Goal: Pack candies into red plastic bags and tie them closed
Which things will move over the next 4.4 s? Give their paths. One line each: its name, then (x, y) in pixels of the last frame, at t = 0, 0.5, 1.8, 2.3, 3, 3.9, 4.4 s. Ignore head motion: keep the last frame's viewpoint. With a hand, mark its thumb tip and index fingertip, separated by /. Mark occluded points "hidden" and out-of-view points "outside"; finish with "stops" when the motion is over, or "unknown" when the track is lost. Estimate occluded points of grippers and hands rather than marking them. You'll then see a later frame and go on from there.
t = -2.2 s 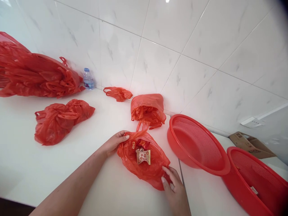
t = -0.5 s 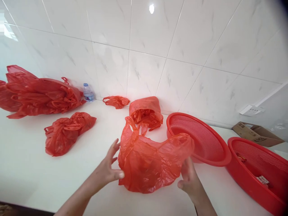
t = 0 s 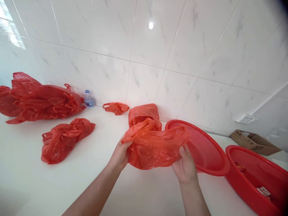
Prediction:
red plastic bag: (153, 147) (145, 159) (150, 173) (146, 175) (148, 178) (146, 160) (145, 160)
left hand: (134, 139)/(136, 135) (134, 144)/(139, 144) (150, 168)/(147, 148) (143, 155)/(144, 156) (145, 157)/(144, 161) (127, 142)/(127, 145) (132, 147)/(131, 139)
right hand: (178, 146)/(176, 137) (156, 155)/(154, 149) (153, 152)/(152, 160) (159, 155)/(150, 160) (153, 158)/(152, 158) (173, 150)/(172, 150) (164, 151)/(162, 148)

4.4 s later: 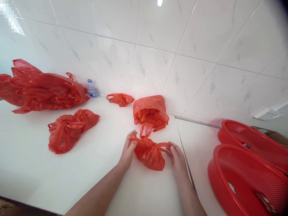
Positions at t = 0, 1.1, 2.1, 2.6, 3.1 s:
red plastic bag: (149, 154) (85, 136) stops
red plastic bag: hidden hidden (156, 137) (151, 148) (149, 142)
left hand: (137, 141)/(136, 133) (115, 134)/(108, 125) (158, 172)/(162, 171) (144, 146)/(144, 135) (127, 135)/(128, 136)
right hand: (170, 146)/(168, 143) (151, 154)/(149, 152) (162, 147)/(166, 140) (160, 161)/(155, 157) (170, 155)/(169, 155)

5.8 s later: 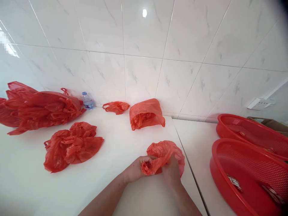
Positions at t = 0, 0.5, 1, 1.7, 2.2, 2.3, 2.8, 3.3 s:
red plastic bag: (164, 157) (154, 154) (148, 161) (148, 163) (148, 160) (149, 160) (156, 166) (157, 163)
left hand: (155, 173)/(154, 170) (134, 144)/(131, 140) (146, 158)/(147, 163) (140, 172)/(148, 163) unknown
right hand: (165, 152)/(164, 156) (157, 161)/(157, 153) (155, 177)/(147, 166) (164, 156)/(165, 149) (166, 157)/(167, 149) (167, 156)/(168, 149) (172, 152)/(178, 144) (148, 168)/(147, 160)

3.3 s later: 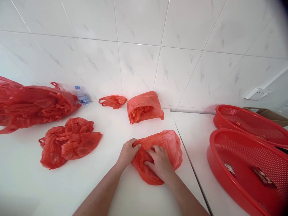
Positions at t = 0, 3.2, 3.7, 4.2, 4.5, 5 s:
bunch of red wrapped candies: (248, 173) hidden hidden hidden (181, 157) (156, 155)
left hand: (140, 145)/(139, 147) (138, 139)/(137, 136) (139, 139)/(139, 137) (138, 139)/(138, 139) stops

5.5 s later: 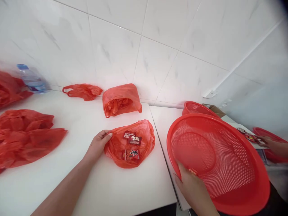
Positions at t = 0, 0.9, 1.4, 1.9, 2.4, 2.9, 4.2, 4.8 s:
red plastic bag: (130, 144) (131, 145) (130, 146) (130, 146) (130, 146) (130, 146) (137, 141) (136, 141)
red plastic colander basket: (217, 163) (203, 157) (191, 151) stops
small orange-red wrapped candy: (193, 172) hidden hidden (182, 145) (120, 142) (120, 142) hidden hidden
left hand: (113, 134)/(114, 133) (112, 134)/(113, 135) (111, 135)/(113, 135) (112, 135)/(113, 136) (112, 135)/(113, 135) (115, 141)/(115, 131) (100, 131)/(100, 125) (100, 134)/(103, 123)

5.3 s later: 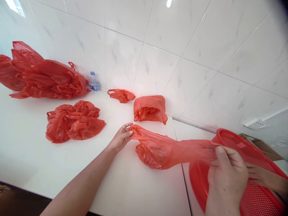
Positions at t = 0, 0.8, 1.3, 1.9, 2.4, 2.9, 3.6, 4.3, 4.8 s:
red plastic bag: (161, 150) (155, 145) (151, 148) (144, 152) (145, 158) (145, 164) (147, 161) (148, 166) (149, 160)
left hand: (133, 132)/(133, 124) (139, 140)/(141, 125) (135, 134)/(138, 133) (134, 132)/(141, 136) (138, 134)/(143, 138) (151, 151)/(151, 148) (147, 143)/(145, 146) (150, 155)/(150, 156) (145, 147)/(145, 148)
right hand: (218, 147)/(217, 146) (170, 148)/(185, 133) (172, 143)/(170, 136) (157, 147)/(158, 144) (166, 142)/(164, 144) (149, 146)/(147, 149) (161, 144)/(152, 151) (155, 150)/(154, 146) (165, 145)/(165, 144)

